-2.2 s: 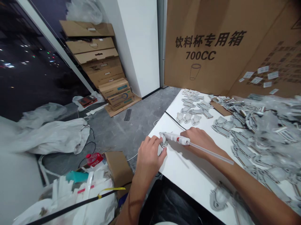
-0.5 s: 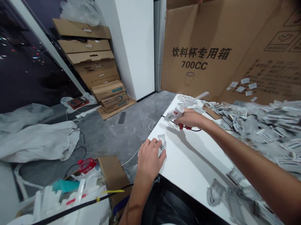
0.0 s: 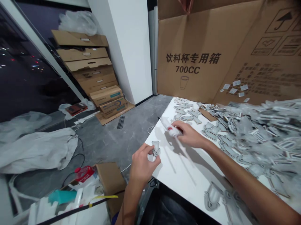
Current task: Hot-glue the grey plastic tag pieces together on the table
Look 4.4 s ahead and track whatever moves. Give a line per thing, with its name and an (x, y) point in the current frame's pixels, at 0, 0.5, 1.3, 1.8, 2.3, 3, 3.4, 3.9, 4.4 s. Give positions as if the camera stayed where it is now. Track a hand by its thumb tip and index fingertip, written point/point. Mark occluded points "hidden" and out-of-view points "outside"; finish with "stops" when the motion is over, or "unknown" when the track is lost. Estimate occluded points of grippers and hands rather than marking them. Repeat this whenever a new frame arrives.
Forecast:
white hot glue gun: (171, 129) (167, 145) (214, 140) stops
grey plastic tag: (156, 149) (154, 139) hidden hidden hidden hidden outside outside outside
left hand: (155, 155)/(156, 149) (155, 148)/(153, 139) outside unknown
right hand: (175, 136)/(173, 134) (179, 149)/(168, 144) unknown

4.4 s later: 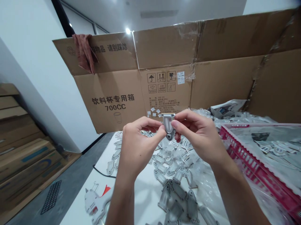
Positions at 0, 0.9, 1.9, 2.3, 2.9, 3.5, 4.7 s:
grey plastic tag: (168, 125) (167, 123) (172, 119) (171, 120) (170, 123) (166, 125) (164, 127)
left hand: (165, 127)/(166, 129) (160, 123)/(160, 127) (151, 117)/(150, 127) (151, 113)/(152, 124) (150, 114)/(151, 120) (150, 113)/(152, 118) (160, 120)/(160, 122)
right hand: (171, 124)/(173, 124) (169, 121)/(172, 123) (176, 116)/(177, 118) (175, 118)/(176, 120) (173, 121)/(174, 124) (170, 123)/(170, 126) (169, 125)/(169, 127)

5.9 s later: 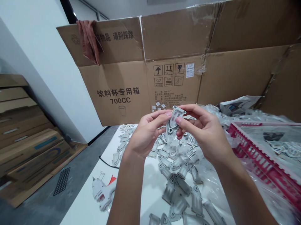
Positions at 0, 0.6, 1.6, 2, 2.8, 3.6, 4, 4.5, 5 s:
left hand: (174, 113)/(177, 112) (180, 116)/(181, 117) (177, 118)/(178, 120) (177, 118)/(178, 120) (175, 117)/(176, 119) (176, 127)/(176, 121) (171, 121)/(172, 119) (179, 124)/(176, 124) (174, 124)/(172, 123)
right hand: (174, 121)/(177, 111) (173, 129)/(174, 119) (170, 129)/(168, 122) (173, 130)/(167, 122) (174, 120)/(171, 115) (176, 121)/(173, 109) (179, 119)/(177, 107) (179, 119)/(177, 107) (178, 121)/(174, 108)

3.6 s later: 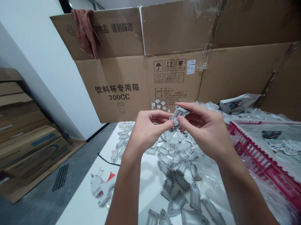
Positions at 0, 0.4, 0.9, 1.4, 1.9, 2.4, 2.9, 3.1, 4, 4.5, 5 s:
grey plastic tag: (178, 116) (180, 116) (181, 114) (179, 114) (180, 112) (179, 111) (180, 110) (182, 109) (179, 110) (183, 108) (185, 107)
left hand: (177, 124)/(178, 118) (172, 117)/(173, 115) (181, 120)/(178, 121) (175, 121)/(173, 119) (173, 119)/(173, 118) (176, 117)/(176, 118) (175, 118)/(174, 119) (174, 117)/(172, 119) (175, 116)/(174, 118) (175, 114)/(174, 118) (173, 114)/(172, 119)
right hand: (178, 118)/(175, 105) (181, 116)/(178, 103) (181, 115)/(179, 102) (179, 117)/(176, 104) (182, 115)/(180, 99) (180, 115)/(177, 100) (181, 114)/(179, 98) (183, 113)/(182, 96) (180, 115)/(178, 98) (183, 113)/(185, 96) (187, 110)/(188, 94)

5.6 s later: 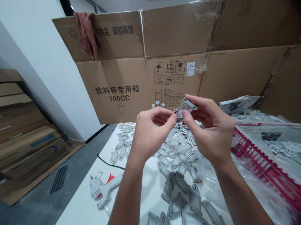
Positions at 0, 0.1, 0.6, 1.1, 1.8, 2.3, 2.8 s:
grey plastic tag: (184, 109) (184, 109) (182, 110) (186, 108) (178, 130) (178, 126) (187, 119)
left hand: (180, 117)/(179, 119) (180, 117)/(179, 119) (178, 117)/(176, 120) (175, 111)/(173, 117) (172, 107)/(170, 113) (171, 107)/(170, 112) (178, 115)/(179, 114)
right hand: (185, 114)/(186, 97) (185, 115)/(185, 98) (183, 115)/(182, 99) (188, 111)/(189, 96) (176, 127)/(171, 127) (167, 129)/(171, 134) (175, 119)/(173, 119)

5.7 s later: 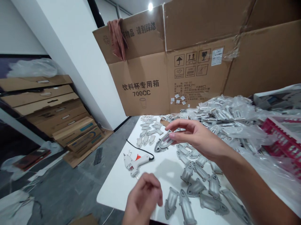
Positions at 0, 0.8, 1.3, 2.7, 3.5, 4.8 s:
grey plastic tag: (165, 142) (167, 147) (168, 149) (164, 157) (170, 164) (153, 151)
right hand: (169, 135)/(167, 131) (168, 140)/(166, 136) (167, 141)/(165, 137) (166, 144)/(163, 148) (169, 152)/(162, 151) (159, 158)/(155, 150)

